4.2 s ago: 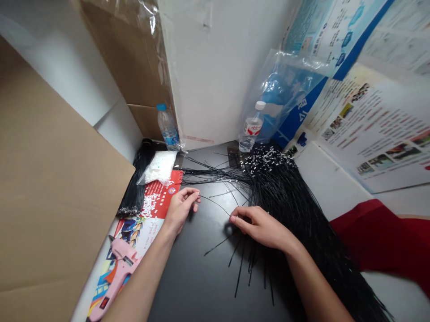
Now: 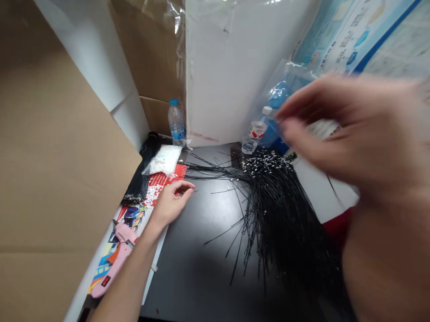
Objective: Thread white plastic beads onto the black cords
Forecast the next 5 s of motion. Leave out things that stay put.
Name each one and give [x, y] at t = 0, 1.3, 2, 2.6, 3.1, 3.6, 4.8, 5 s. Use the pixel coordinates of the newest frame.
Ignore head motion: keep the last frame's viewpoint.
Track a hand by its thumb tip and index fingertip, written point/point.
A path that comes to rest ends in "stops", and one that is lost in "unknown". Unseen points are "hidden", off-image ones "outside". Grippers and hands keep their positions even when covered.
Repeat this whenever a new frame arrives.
thin black cord: [329, 182] [216, 199] [217, 197] [217, 198] stops
small white plastic bead: [194, 189] [214, 199] stops
left hand: [194, 190]/[194, 188] [217, 200]/[216, 200] [215, 197]/[213, 197] [215, 196]/[213, 196] [215, 197]/[213, 197] [215, 197]/[214, 198] stops
right hand: [261, 156]/[251, 155] [214, 199]/[212, 203] [217, 198]/[216, 200] [218, 200]/[217, 202] [219, 200]/[218, 202] [220, 200]/[218, 202] [221, 199]/[220, 204] [222, 199]/[220, 205]

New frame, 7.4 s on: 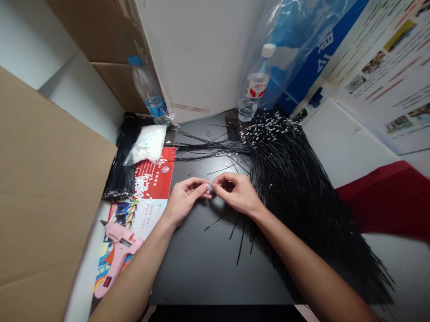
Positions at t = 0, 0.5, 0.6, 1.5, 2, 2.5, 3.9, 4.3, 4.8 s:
thin black cord: [212, 186] [209, 185] [209, 185] [209, 184] [207, 182] [228, 194] [213, 193] [280, 157] hidden
small white plastic bead: [208, 185] [207, 185] [207, 185] [208, 184] [206, 183] [199, 184] [203, 188] hidden hidden
left hand: [212, 184]/[209, 183] [212, 185]/[208, 184] [212, 185]/[207, 184] [212, 186]/[209, 186] [210, 182]/[205, 183] [202, 181]/[198, 178] [208, 186]/[205, 185] [156, 174]/[162, 170] [133, 199]/[144, 191]
right hand: [213, 186]/[212, 189] [212, 187]/[211, 190] [211, 187]/[210, 190] [209, 189]/[211, 192] [209, 187]/[209, 187] [256, 203]/[267, 216] [221, 198]/[220, 201] [283, 162]/[283, 160] [219, 168]/[217, 163]

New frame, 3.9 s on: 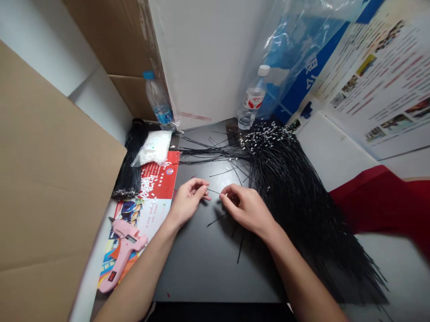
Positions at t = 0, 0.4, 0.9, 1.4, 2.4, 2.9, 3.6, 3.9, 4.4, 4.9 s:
thin black cord: [216, 192] [277, 161] hidden hidden hidden hidden hidden hidden hidden hidden
thin black cord: hidden hidden hidden hidden hidden [184, 163] [216, 121] [210, 183] [212, 187] [212, 191]
small white plastic bead: hidden hidden hidden hidden hidden hidden [196, 182] [206, 182] [208, 186] [209, 190]
left hand: [211, 186]/[208, 185] [164, 173]/[169, 170] [141, 196]/[152, 190] [151, 197]/[153, 199] [152, 200]/[155, 201] [152, 195]/[156, 195] [199, 180]/[192, 179] [209, 181]/[201, 180] [213, 185]/[205, 184] [213, 190]/[206, 187]
right hand: [223, 197]/[222, 200] [279, 165]/[279, 164] [221, 171]/[219, 166] [220, 173]/[222, 175] [195, 168]/[196, 165] [189, 162]/[189, 165] [238, 120]/[224, 124] [216, 188]/[210, 189] [214, 188]/[211, 191] [214, 192]/[211, 192]

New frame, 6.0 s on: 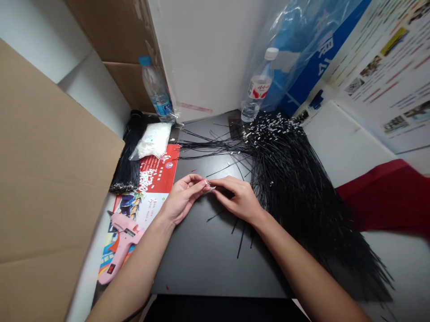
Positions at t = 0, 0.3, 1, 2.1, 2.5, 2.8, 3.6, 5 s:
thin black cord: [212, 187] [211, 186] [212, 188] [215, 194] [215, 194] [215, 195] [215, 191] [214, 185]
small white plastic bead: [206, 182] [207, 182] [210, 186] [212, 193] [214, 193] [214, 195] [214, 191] [209, 183]
left hand: [208, 183]/[201, 180] [209, 183]/[202, 180] [213, 187]/[206, 184] [217, 193]/[210, 191] [217, 193]/[211, 190] [218, 195]/[210, 192] [217, 190]/[204, 191] [214, 183]/[200, 183]
right hand: [214, 190]/[207, 184] [215, 188]/[211, 185] [212, 189]/[212, 194] [216, 196]/[217, 203] [217, 196]/[218, 204] [218, 197]/[218, 205] [214, 192]/[216, 200] [219, 190]/[214, 187]

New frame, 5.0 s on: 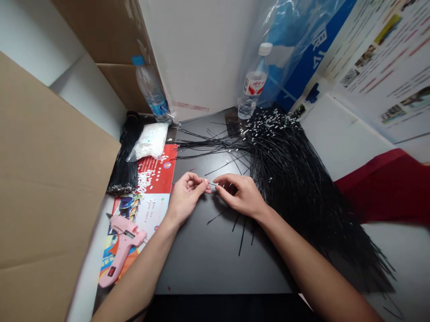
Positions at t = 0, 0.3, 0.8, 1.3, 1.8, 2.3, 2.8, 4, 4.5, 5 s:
thin black cord: [213, 183] [214, 183] [212, 183] [209, 183] [214, 184] [214, 185] [215, 187] [214, 186] [212, 181] [214, 172]
small white plastic bead: [208, 182] [210, 182] [209, 181] [207, 181] [213, 184] [213, 184] [214, 187] [213, 186] [198, 179] [186, 170]
left hand: [213, 181]/[199, 182] [213, 181]/[203, 180] [213, 181]/[208, 180] [213, 182]/[207, 180] [217, 187]/[213, 181] [218, 185]/[214, 183] [216, 188]/[214, 186] [216, 187]/[213, 186] [203, 175]/[194, 175] [185, 170]/[178, 168]
right hand: [217, 188]/[213, 185] [215, 186]/[213, 186] [214, 186]/[211, 189] [213, 186]/[212, 188] [216, 186]/[216, 190] [217, 188]/[217, 191] [216, 191]/[217, 193] [215, 189]/[215, 192] [219, 188]/[218, 181] [247, 177]/[252, 187]

